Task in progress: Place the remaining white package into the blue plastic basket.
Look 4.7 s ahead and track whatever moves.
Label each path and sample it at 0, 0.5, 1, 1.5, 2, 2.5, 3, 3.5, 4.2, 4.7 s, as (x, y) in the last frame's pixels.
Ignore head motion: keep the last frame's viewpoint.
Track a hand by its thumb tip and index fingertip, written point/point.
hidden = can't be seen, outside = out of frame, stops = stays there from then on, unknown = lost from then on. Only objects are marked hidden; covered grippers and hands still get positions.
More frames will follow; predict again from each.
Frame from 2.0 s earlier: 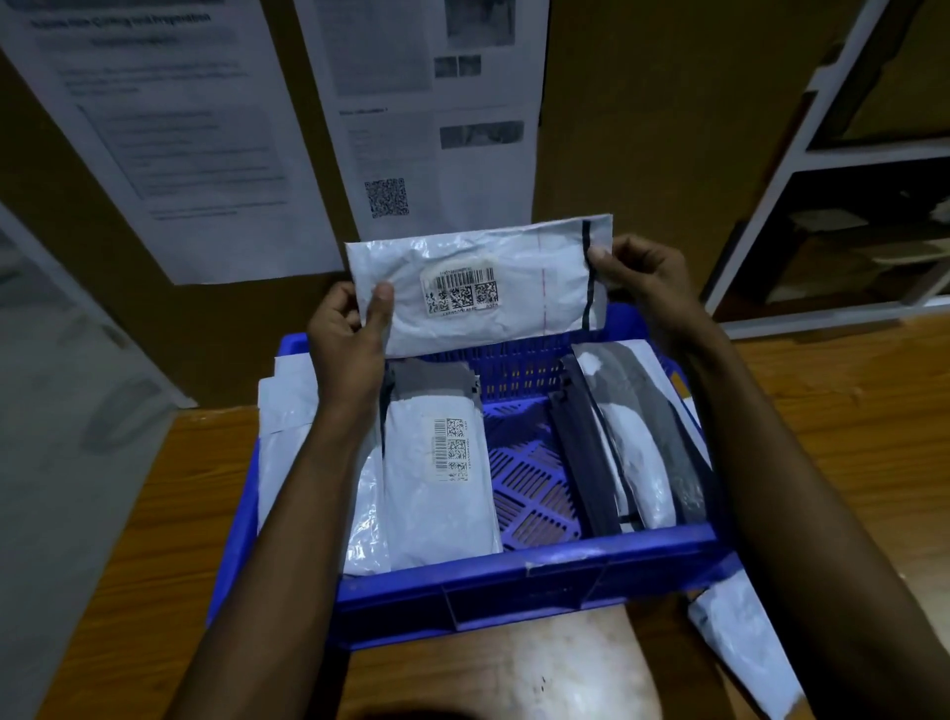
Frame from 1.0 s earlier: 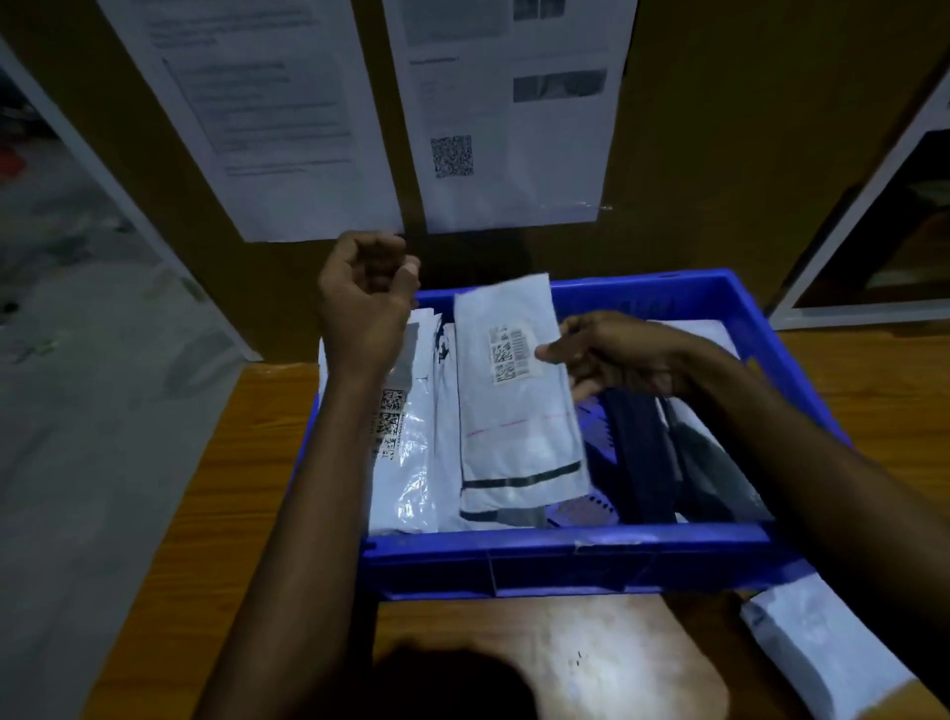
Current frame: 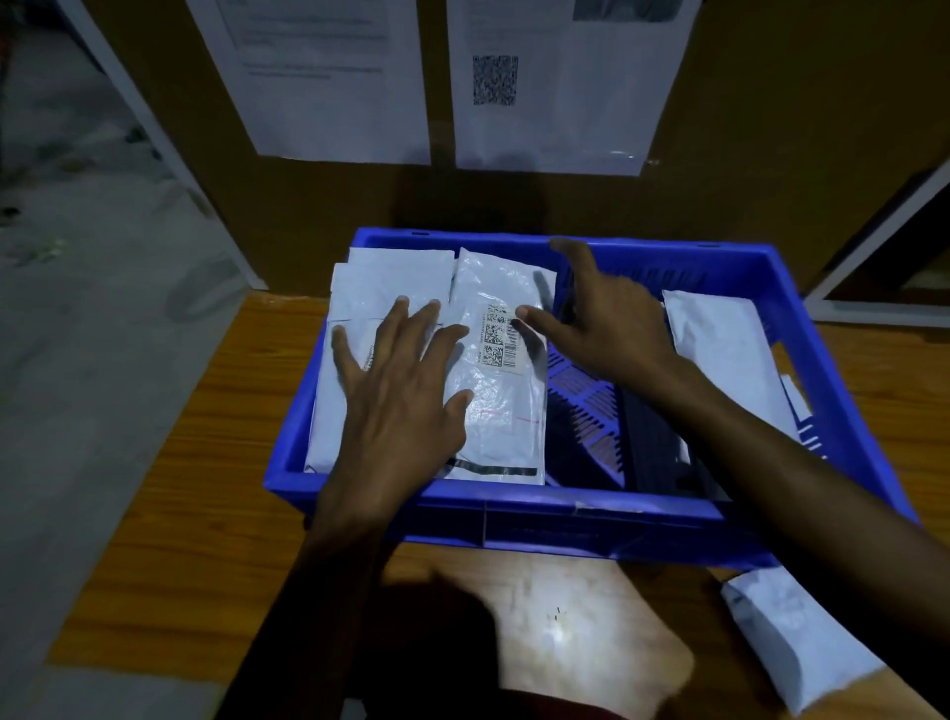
white mailer with black stripe and red line: (499, 371) (485, 376) (487, 378) (493, 384) (504, 377) (496, 375) (500, 374) (498, 374) (523, 378) (523, 378)
white mailer with yellow-marked label: (733, 374) (733, 374) (733, 374) (733, 374) (733, 374) (733, 374) (733, 374) (733, 374) (742, 405) (767, 385)
left hand: (472, 386)/(463, 322) (436, 386)/(429, 318) (438, 392)/(439, 324) (469, 406)/(478, 379) (460, 428)/(478, 371) (458, 383)/(411, 295) (521, 400)/(517, 334) (516, 423)/(531, 356) (681, 362)/(683, 357) (722, 382)/(682, 379)
right hand: (518, 308)/(554, 234) (460, 433)/(459, 311) (469, 444)/(465, 323) (462, 447)/(460, 324) (526, 305)/(563, 281) (511, 300)/(508, 336) (509, 319)/(507, 355) (484, 310)/(477, 357) (709, 340)/(700, 296) (716, 288)/(722, 273)

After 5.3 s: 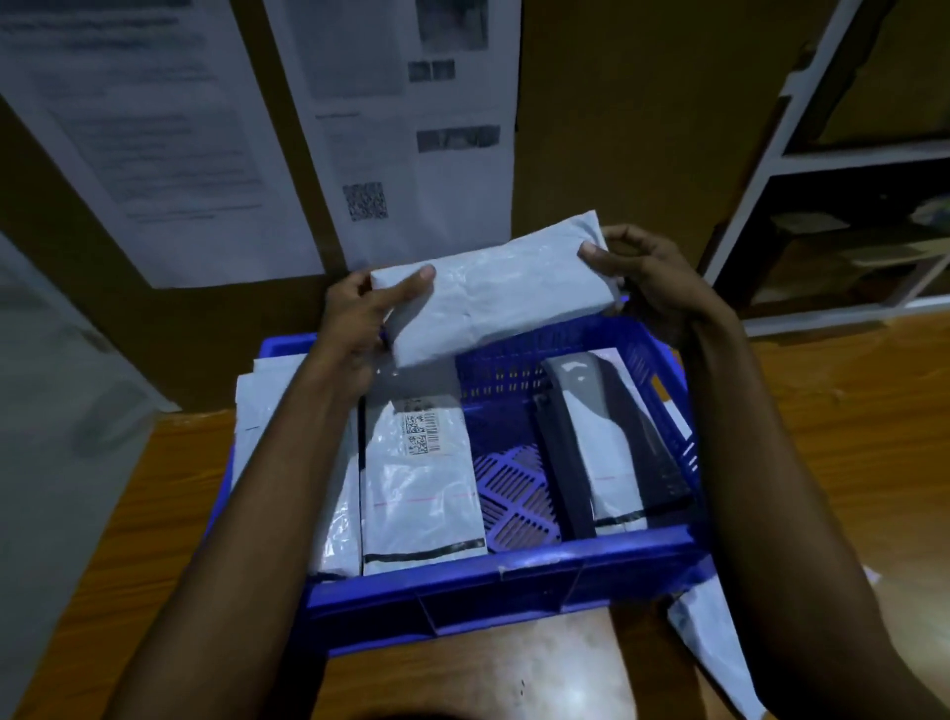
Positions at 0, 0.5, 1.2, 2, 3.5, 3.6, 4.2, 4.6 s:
white mailer with yellow-marked label: (497, 291) (468, 281) (452, 272) (433, 326) (377, 462) stops
left hand: (435, 280)/(421, 277) (372, 264)/(386, 284) (419, 313)/(391, 297) (408, 337)/(403, 335) (348, 516)/(319, 447) (346, 517)/(321, 447) (372, 479)/(317, 405) (348, 481)/(296, 413)
right hand: (581, 254)/(586, 243) (556, 282)/(546, 262) (564, 251)/(562, 220) (484, 312)/(473, 296) (397, 530)/(362, 399) (398, 528)/(364, 398) (388, 546)/(357, 406) (390, 546)/(356, 407)

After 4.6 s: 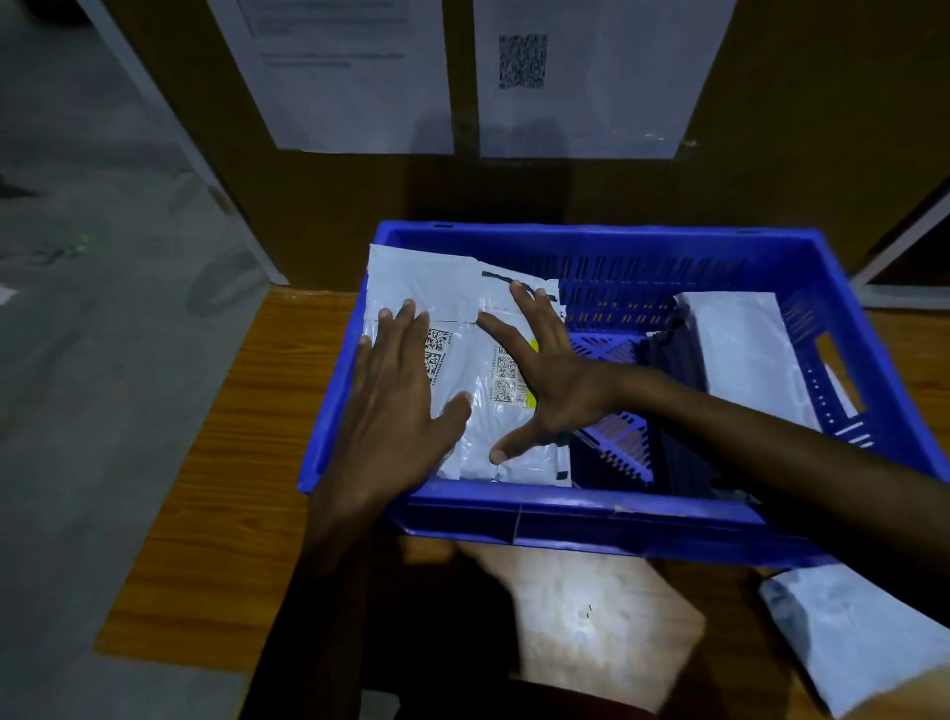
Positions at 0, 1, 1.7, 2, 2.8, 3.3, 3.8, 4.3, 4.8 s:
white mailer with yellow-marked label: (517, 377) (538, 376) (569, 376) stops
white mailer with barcode label: (750, 374) (750, 374) (775, 403) (765, 401) (726, 215) (684, 172) (692, 153) (686, 146) (705, 196)
left hand: (469, 386)/(423, 306) (481, 376)/(420, 302) (721, 326)/(707, 331) (705, 328)/(692, 336) (633, 220)/(624, 209) (567, 194)/(561, 161) (518, 184)/(557, 161) (589, 225)/(561, 133) (583, 270)/(573, 272)
right hand: (499, 457)/(479, 311) (525, 398)/(515, 260) (738, 316)/(709, 285) (716, 347)/(705, 291) (843, 144)/(846, 170) (777, 198)/(782, 169) (785, 217)/(808, 176) (821, 137)/(778, 140) (776, 157)/(771, 148)

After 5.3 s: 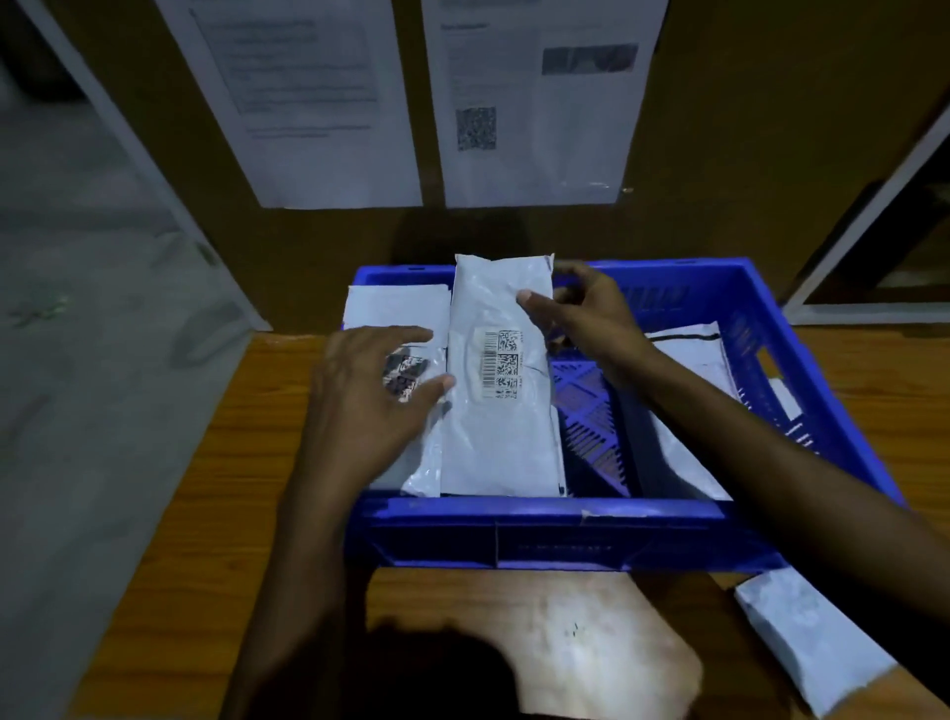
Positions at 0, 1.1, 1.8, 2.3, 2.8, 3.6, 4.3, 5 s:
white mailer with barcode label: (502, 376) (496, 387) (494, 385) (497, 384) (494, 381) (528, 376) stops
small white mailer with barcode label: (693, 416) (693, 416) (693, 416) (693, 416) (693, 416) (693, 416) (713, 426) (694, 307)
left hand: (450, 378)/(431, 337) (459, 392)/(441, 371) (501, 391)/(501, 343) (491, 398)/(496, 346) (478, 392)/(474, 327) (594, 408)/(608, 394) (624, 387)/(606, 402) (658, 349)/(649, 334)
right hand: (520, 295)/(537, 277) (487, 431)/(504, 308) (491, 420)/(497, 311) (505, 369)/(506, 365) (486, 383)/(469, 403) (613, 249)/(591, 293) (668, 379)/(662, 348) (774, 209)/(755, 216)

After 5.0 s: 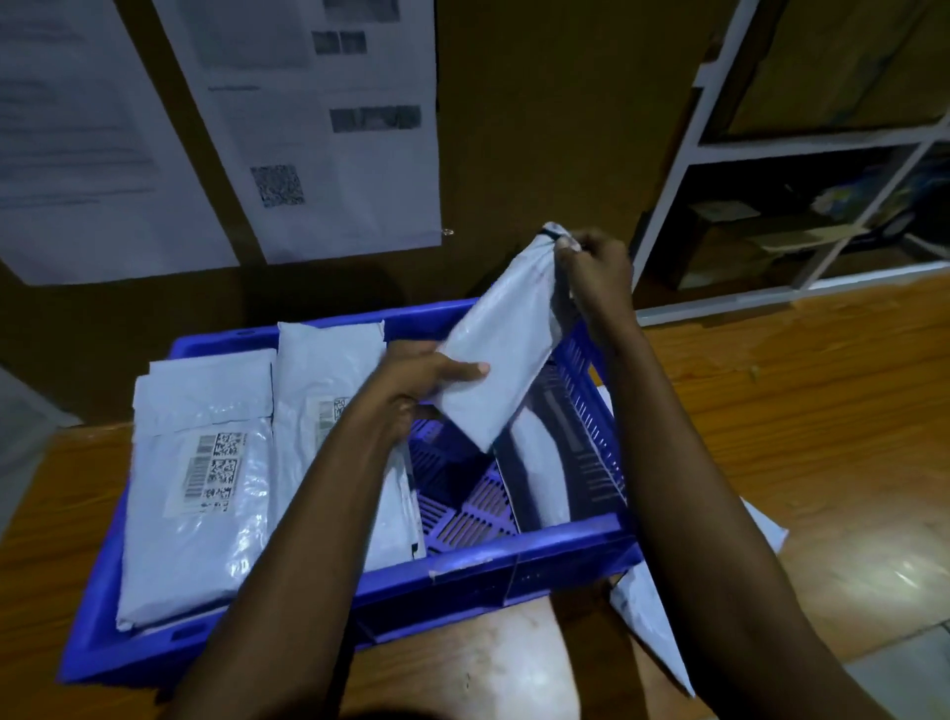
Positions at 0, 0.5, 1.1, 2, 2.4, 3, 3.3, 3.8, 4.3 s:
small white mailer with barcode label: (505, 338) (453, 253) (459, 234) (471, 222) (512, 235) (457, 435) (455, 460) (457, 476) (457, 469)
left hand: (487, 380)/(481, 366) (370, 249)/(377, 240) (319, 229)/(383, 240) (419, 299)/(408, 260) (425, 298)/(412, 276) (445, 316)/(446, 302) (454, 342)/(459, 333) (447, 344)/(451, 351) (522, 417)/(506, 421)
right hand: (563, 241)/(552, 247) (534, 231)/(542, 230) (536, 270)/(536, 237) (548, 233)/(553, 218) (591, 215)/(586, 220) (468, 357)/(481, 364) (451, 391)/(459, 389) (457, 422)/(441, 433) (524, 416)/(511, 376)

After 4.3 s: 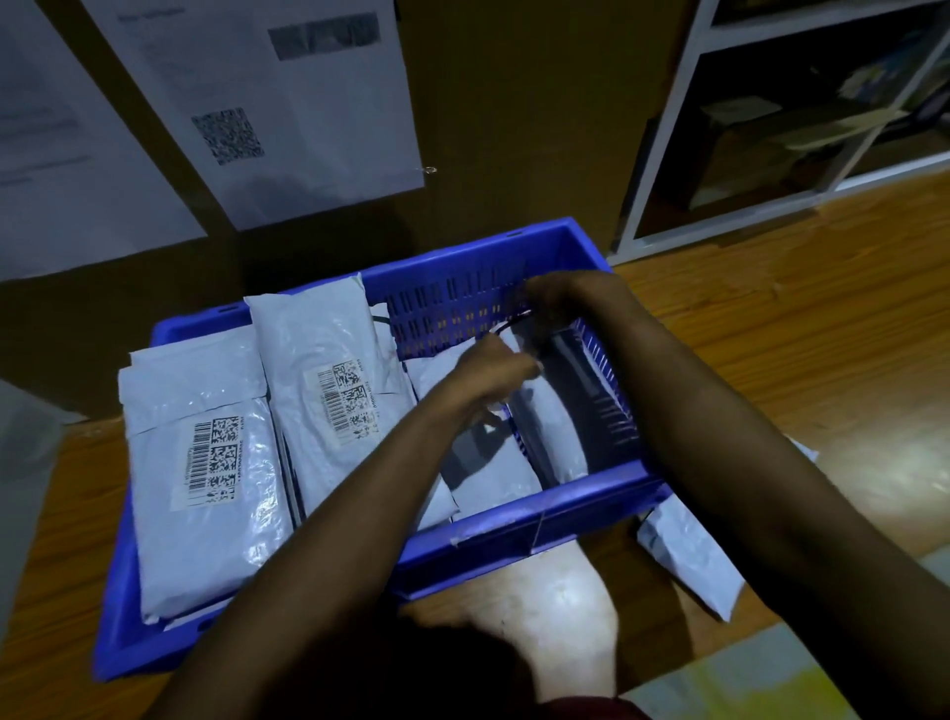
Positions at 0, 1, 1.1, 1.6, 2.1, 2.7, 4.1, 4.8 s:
puffy white mailer with yellow-marked label: (564, 401) (501, 219) (492, 202) (461, 176) (485, 173) (518, 212) (482, 383) (480, 408)
left hand: (538, 367)/(521, 373) (443, 277)/(430, 229) (429, 252)/(408, 221) (318, 189)/(362, 200) (400, 236)/(377, 214) (367, 231)/(370, 230) (405, 436)/(406, 414) (467, 367)/(462, 352)
right hand: (539, 365)/(521, 324) (578, 152)/(580, 142) (580, 145)/(586, 138) (551, 191)/(556, 138) (570, 150)/(571, 112) (584, 142)/(568, 146) (463, 303)/(473, 305) (466, 318)/(468, 323)

